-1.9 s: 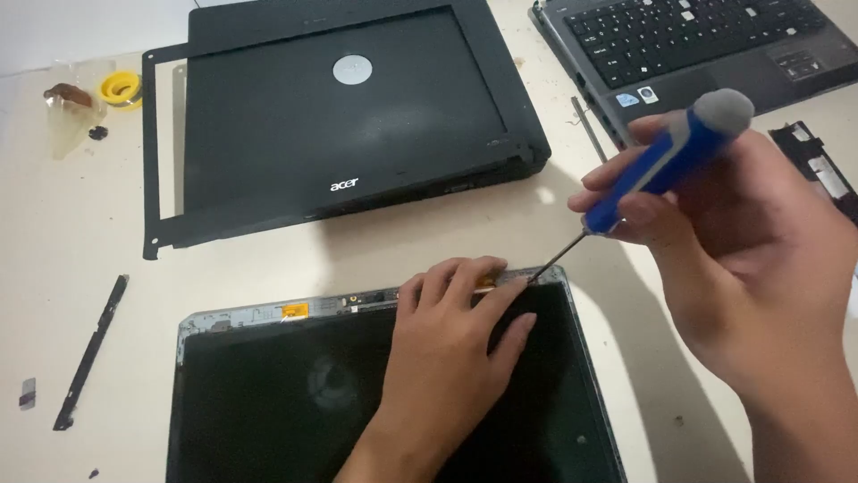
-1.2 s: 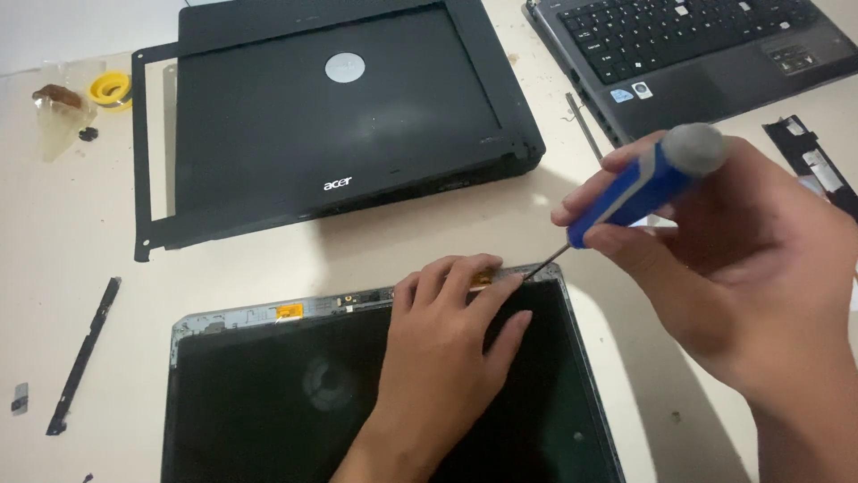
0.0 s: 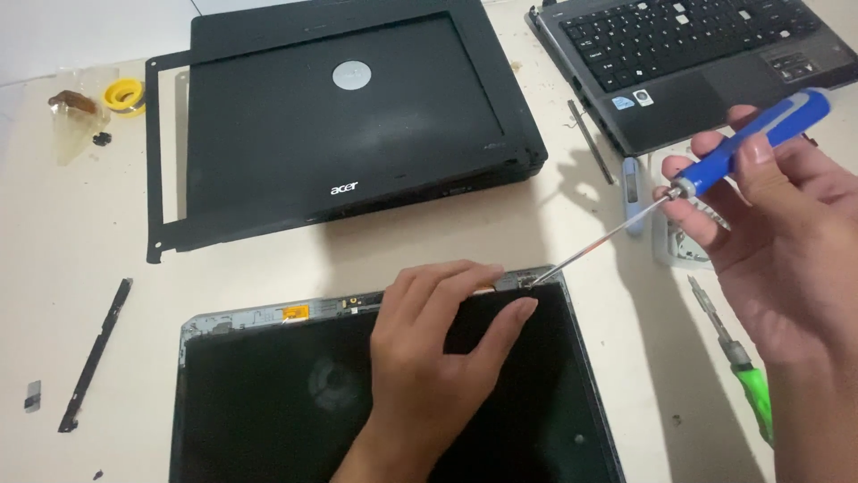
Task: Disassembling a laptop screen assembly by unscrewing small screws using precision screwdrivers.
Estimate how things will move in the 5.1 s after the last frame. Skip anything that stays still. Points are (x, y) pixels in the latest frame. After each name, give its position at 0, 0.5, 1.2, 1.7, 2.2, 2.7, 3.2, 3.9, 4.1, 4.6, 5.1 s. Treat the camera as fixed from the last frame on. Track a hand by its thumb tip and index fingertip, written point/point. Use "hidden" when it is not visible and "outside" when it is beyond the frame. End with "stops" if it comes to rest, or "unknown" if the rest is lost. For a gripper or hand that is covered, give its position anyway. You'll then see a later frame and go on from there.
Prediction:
blue-handled screwdriver: (697, 180) (685, 172) outside outside outside outside outside (818, 206) (808, 210) (782, 207) (796, 214)
left hand: (528, 304)/(500, 272) (526, 287)/(518, 280) (716, 243)/(728, 229) (694, 235)/(708, 228) (684, 218)/(720, 213) (687, 231)/(700, 230) (711, 219)/(727, 210) (565, 274)/(527, 246) (546, 294)/(496, 259) (563, 308)/(512, 265) (576, 317)/(525, 275)
right hand: (741, 143)/(724, 119) (726, 142)/(712, 121) outside outside outside outside outside outside outside outside outside

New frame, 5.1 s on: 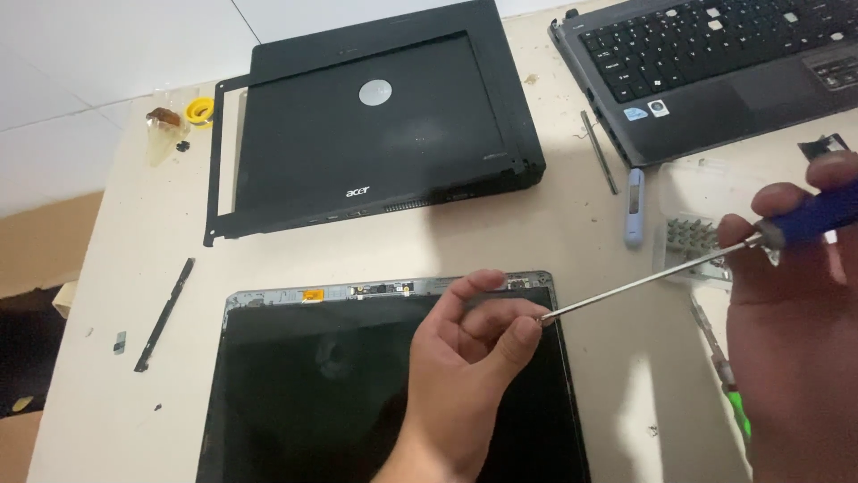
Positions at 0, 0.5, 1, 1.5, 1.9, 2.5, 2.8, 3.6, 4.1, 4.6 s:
blue-handled screwdriver: (767, 235) (775, 237) (781, 238) (767, 252) (747, 251) (755, 251) (733, 262) (725, 228) (611, 335) (611, 335)
green-handled precision screwdriver: (727, 380) (727, 380) (727, 380) (727, 380) (727, 380) (727, 380) (727, 380) (727, 380) (732, 368) outside
left hand: (532, 319)/(503, 279) (531, 312)/(506, 282) (530, 312)/(508, 285) (520, 312)/(494, 287) (504, 308)/(470, 283) (500, 305)/(467, 278) (491, 305)/(457, 285) (449, 302)/(422, 294) (436, 383)/(414, 372) (340, 454)/(323, 454)
right hand: (857, 220)/(844, 174) outside/(855, 176) outside/(843, 171) outside/(838, 180) outside/(839, 201) outside/(837, 203) (811, 244)/(823, 222) (767, 230)/(828, 225) (700, 368)/(713, 348) (597, 474)/(568, 439)

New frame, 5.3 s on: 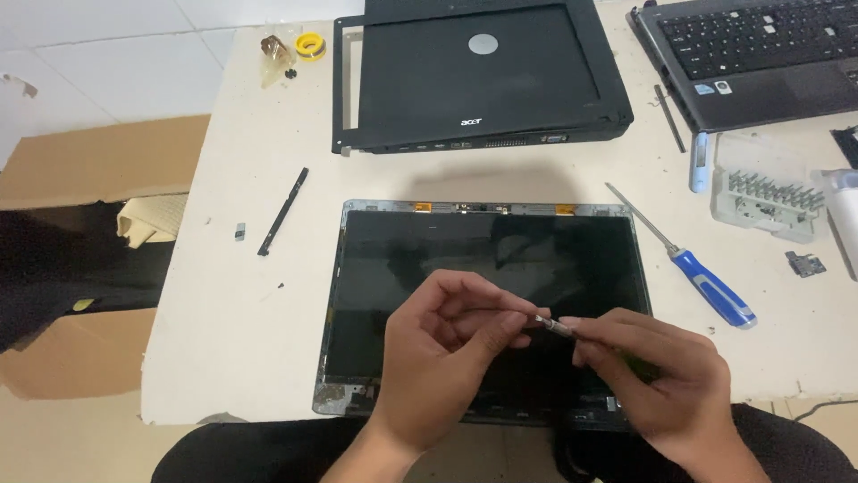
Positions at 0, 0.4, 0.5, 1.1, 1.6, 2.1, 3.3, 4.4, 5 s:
green-handled precision screwdriver: (603, 346) (563, 308) (579, 302) hidden hidden (807, 346) (807, 346) hidden hidden
left hand: (518, 320)/(505, 301) (512, 306)/(501, 302) (507, 304)/(499, 302) (496, 306)/(490, 293) (483, 304)/(480, 293) (485, 303)/(480, 294) (482, 297)/(468, 295) (480, 297)/(469, 295) (479, 289)/(474, 285)
right hand: (581, 341)/(564, 327) (571, 333)/(552, 299) (577, 321)/(557, 288) (673, 269)/(632, 274) (694, 265)/(657, 260) (795, 234)/(790, 235) (762, 166)/(757, 179) (748, 176)/(751, 179) (721, 201)/(725, 209)

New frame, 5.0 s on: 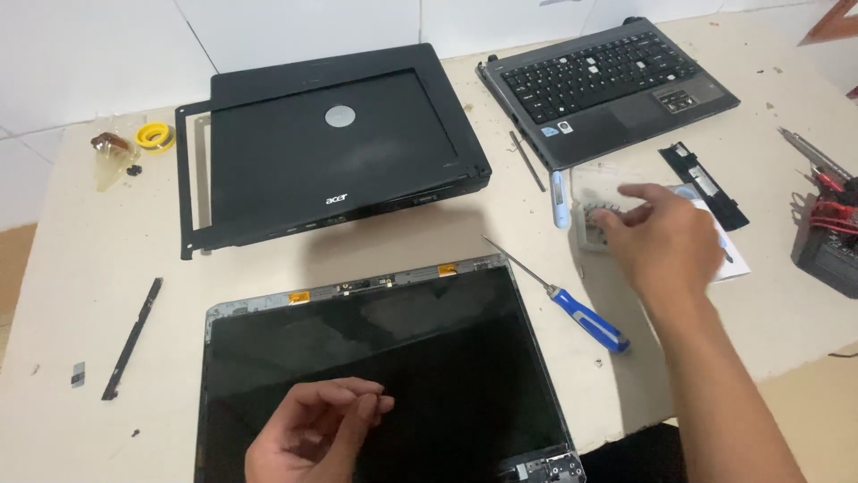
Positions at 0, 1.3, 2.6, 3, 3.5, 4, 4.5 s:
green-handled precision screwdriver: hidden (508, 402) (496, 403) (410, 410) (460, 395) (345, 423) (343, 426)
left hand: (368, 391)/(360, 390) (365, 396)/(376, 383) (382, 427)/(395, 419) (383, 423)/(365, 379) (372, 422)/(353, 388) (333, 403)/(322, 375) (349, 404)/(336, 382)
right hand: (586, 240)/(592, 245) (384, 386)/(387, 394) (400, 419)/(386, 358) (406, 414)/(400, 356) (417, 399)/(435, 366) (383, 419)/(355, 384) (382, 416)/(352, 383)

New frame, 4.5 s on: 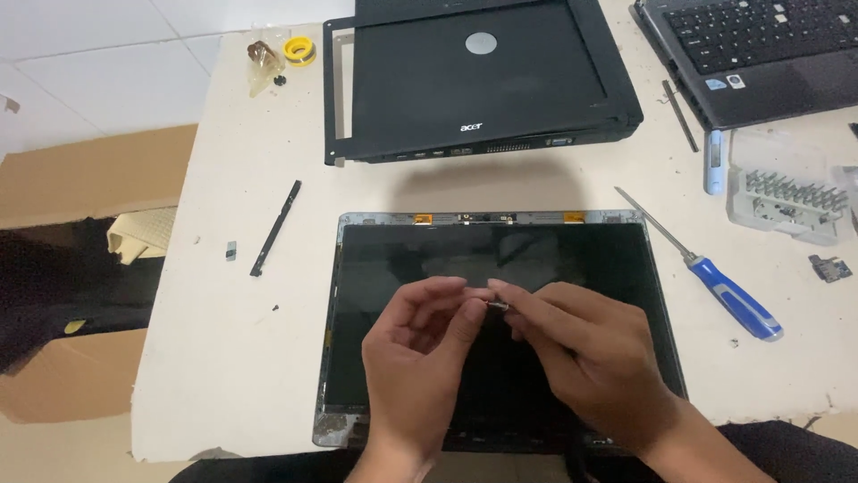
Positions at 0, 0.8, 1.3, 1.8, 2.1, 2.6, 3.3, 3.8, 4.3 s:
green-handled precision screwdriver: (504, 307) (589, 328) (517, 304) (513, 303) (523, 310) (525, 292) (556, 247) (767, 196) (755, 185)
left hand: (479, 305)/(466, 285) (482, 306)/(461, 295) (491, 307)/(463, 281) (500, 310)/(463, 280) (513, 318)/(470, 280) (461, 286)/(413, 260) (504, 298)/(453, 253) (531, 345)/(512, 299) (529, 350)/(518, 307)
right hand: (514, 321)/(494, 281) (519, 307)/(507, 285) (516, 313)/(514, 280) (520, 310)/(511, 282) (521, 310)/(519, 272) (525, 312)/(520, 275) (594, 246)/(589, 212) (803, 191)/(852, 162) (788, 177)/outside

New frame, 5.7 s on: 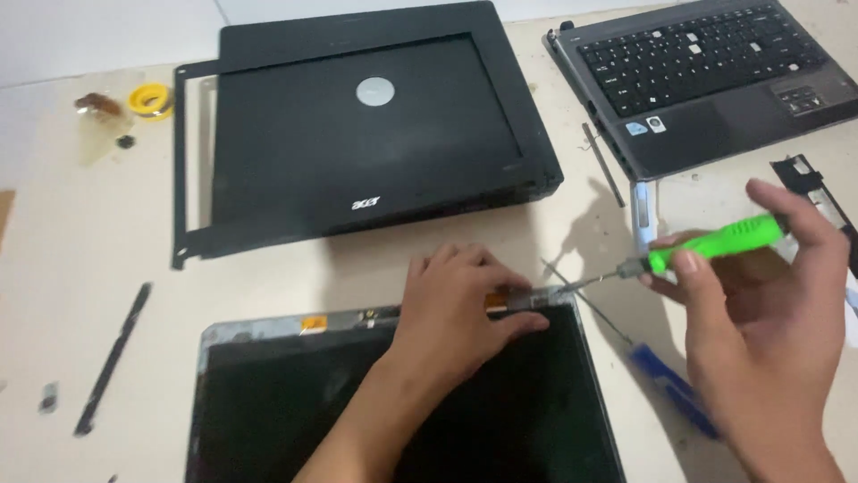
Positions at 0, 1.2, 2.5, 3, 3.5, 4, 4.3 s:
green-handled precision screwdriver: (660, 260) (638, 267) (631, 285) (636, 279) (635, 282) (627, 280) (613, 272)
right hand: (687, 253)/(750, 190) (656, 263)/(706, 197) (635, 292)/(682, 226) (645, 282)/(689, 220) (642, 285)/(683, 216) (626, 289)/(668, 222) (603, 287)/(644, 211)

